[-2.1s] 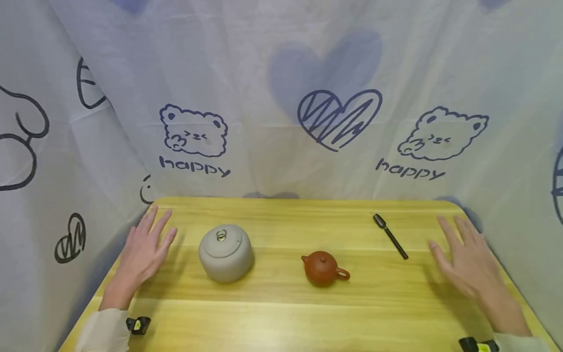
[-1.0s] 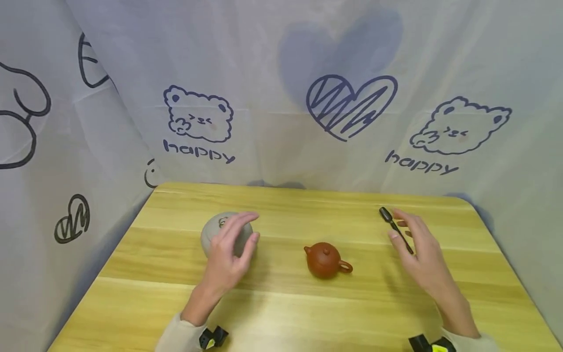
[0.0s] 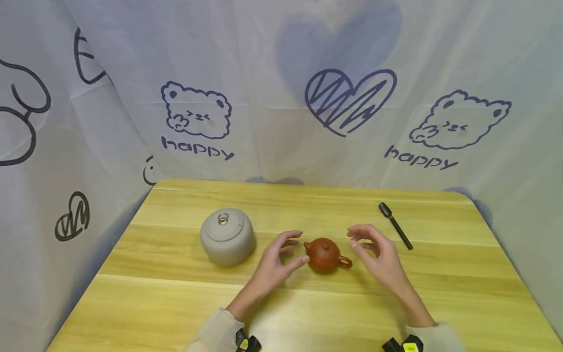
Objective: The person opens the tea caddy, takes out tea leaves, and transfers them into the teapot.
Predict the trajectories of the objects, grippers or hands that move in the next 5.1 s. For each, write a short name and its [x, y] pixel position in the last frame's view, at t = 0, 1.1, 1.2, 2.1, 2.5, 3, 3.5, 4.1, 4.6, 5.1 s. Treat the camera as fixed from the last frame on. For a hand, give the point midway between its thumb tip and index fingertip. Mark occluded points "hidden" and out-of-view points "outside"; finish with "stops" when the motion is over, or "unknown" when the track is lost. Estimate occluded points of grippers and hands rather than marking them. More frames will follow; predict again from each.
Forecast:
red clay teapot lid: [325, 248] [323, 250] [323, 250] [313, 254] [311, 253] [312, 253] [311, 252] [315, 259] [315, 276] [311, 286]
left hand: [303, 241] [312, 249] [312, 249] [304, 253] [303, 252] [303, 252] [301, 250] stops
right hand: [345, 234] [322, 244] [321, 244] [311, 248] [309, 246] [309, 247] [309, 242] [314, 251] [313, 267] [308, 278]

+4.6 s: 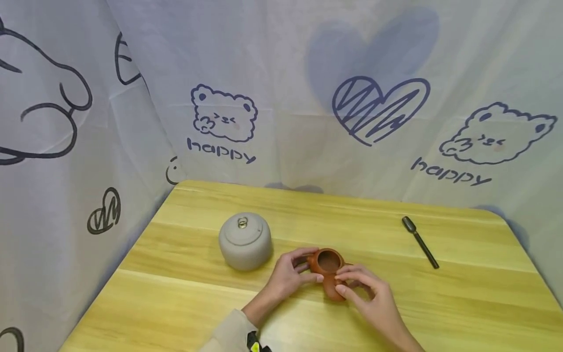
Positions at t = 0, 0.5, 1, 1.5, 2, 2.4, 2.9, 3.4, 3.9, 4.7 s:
red clay teapot lid: [335, 286] [330, 297] [327, 306] [328, 305] [328, 305] [328, 305] [333, 304] stops
left hand: [318, 257] [319, 257] [319, 257] [319, 257] [318, 257] [318, 257] [317, 257] [316, 257] [310, 249] [268, 217]
right hand: [332, 277] [327, 288] [322, 295] [323, 296] [323, 295] [324, 294] [327, 283] [332, 265] [328, 247] [299, 225]

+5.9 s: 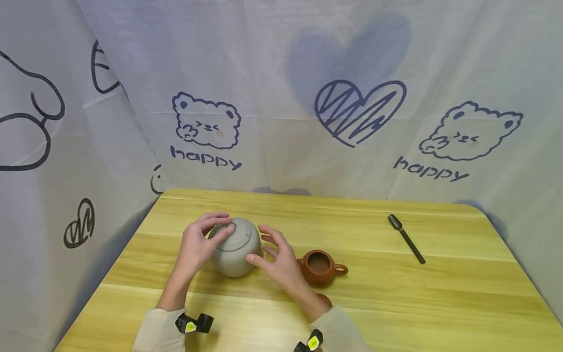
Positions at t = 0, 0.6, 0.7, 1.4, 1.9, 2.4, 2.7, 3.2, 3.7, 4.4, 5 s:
grey tea caddy lid with ring pull: [232, 235] [232, 236] [232, 237] [232, 235] [227, 232] [215, 229] [207, 228] [194, 228] [192, 233] [191, 242] [191, 245]
left hand: [234, 222] [231, 223] [231, 223] [229, 220] [223, 217] [212, 213] [202, 212] [190, 213] [186, 220] [187, 229] [189, 232]

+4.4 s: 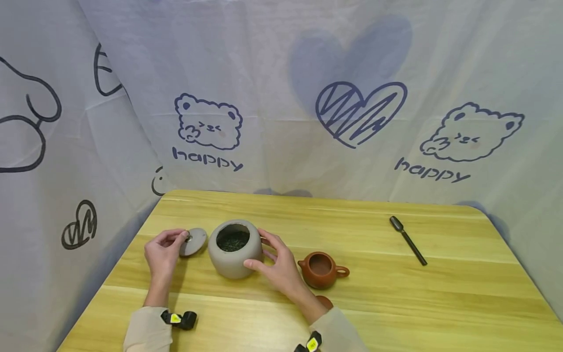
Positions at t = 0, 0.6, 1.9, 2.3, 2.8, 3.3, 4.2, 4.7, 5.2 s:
left hand: [188, 229] [190, 232] [188, 233] [190, 231] [195, 228] [210, 229] [222, 239] stops

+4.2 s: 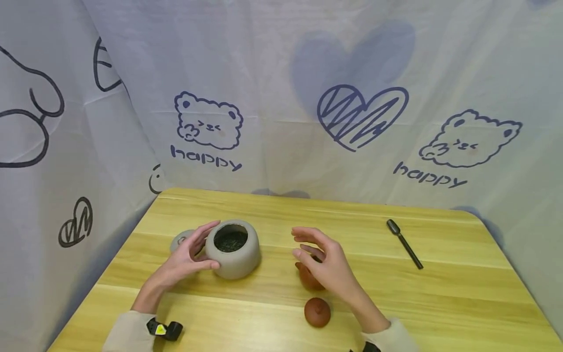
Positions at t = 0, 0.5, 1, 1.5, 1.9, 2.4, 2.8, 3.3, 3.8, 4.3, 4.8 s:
black tea scoop: [405, 243] [405, 243] [405, 243] [405, 243] [405, 243] [405, 245] [404, 245] [402, 241] [399, 231] [371, 226] [357, 234]
right hand: [290, 237] [328, 228] [364, 218] [390, 221] [401, 229] [402, 238] [400, 243] [400, 239] [399, 227] [378, 221] [365, 220]

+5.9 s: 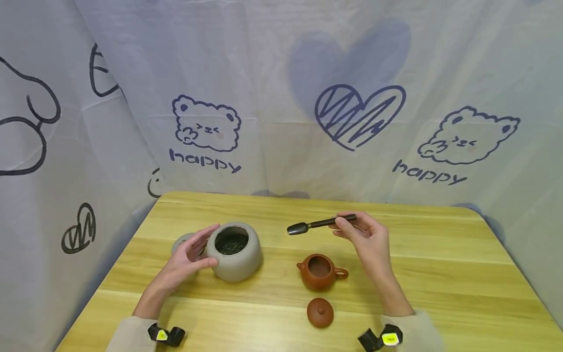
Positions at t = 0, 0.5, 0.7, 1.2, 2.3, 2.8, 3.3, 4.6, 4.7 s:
black tea scoop: [322, 223] [288, 220] [275, 222] [253, 227] [245, 234] stops
right hand: [334, 216] [301, 210] [286, 212] [259, 216] [243, 226] [241, 227] [243, 229] [253, 226] [254, 225]

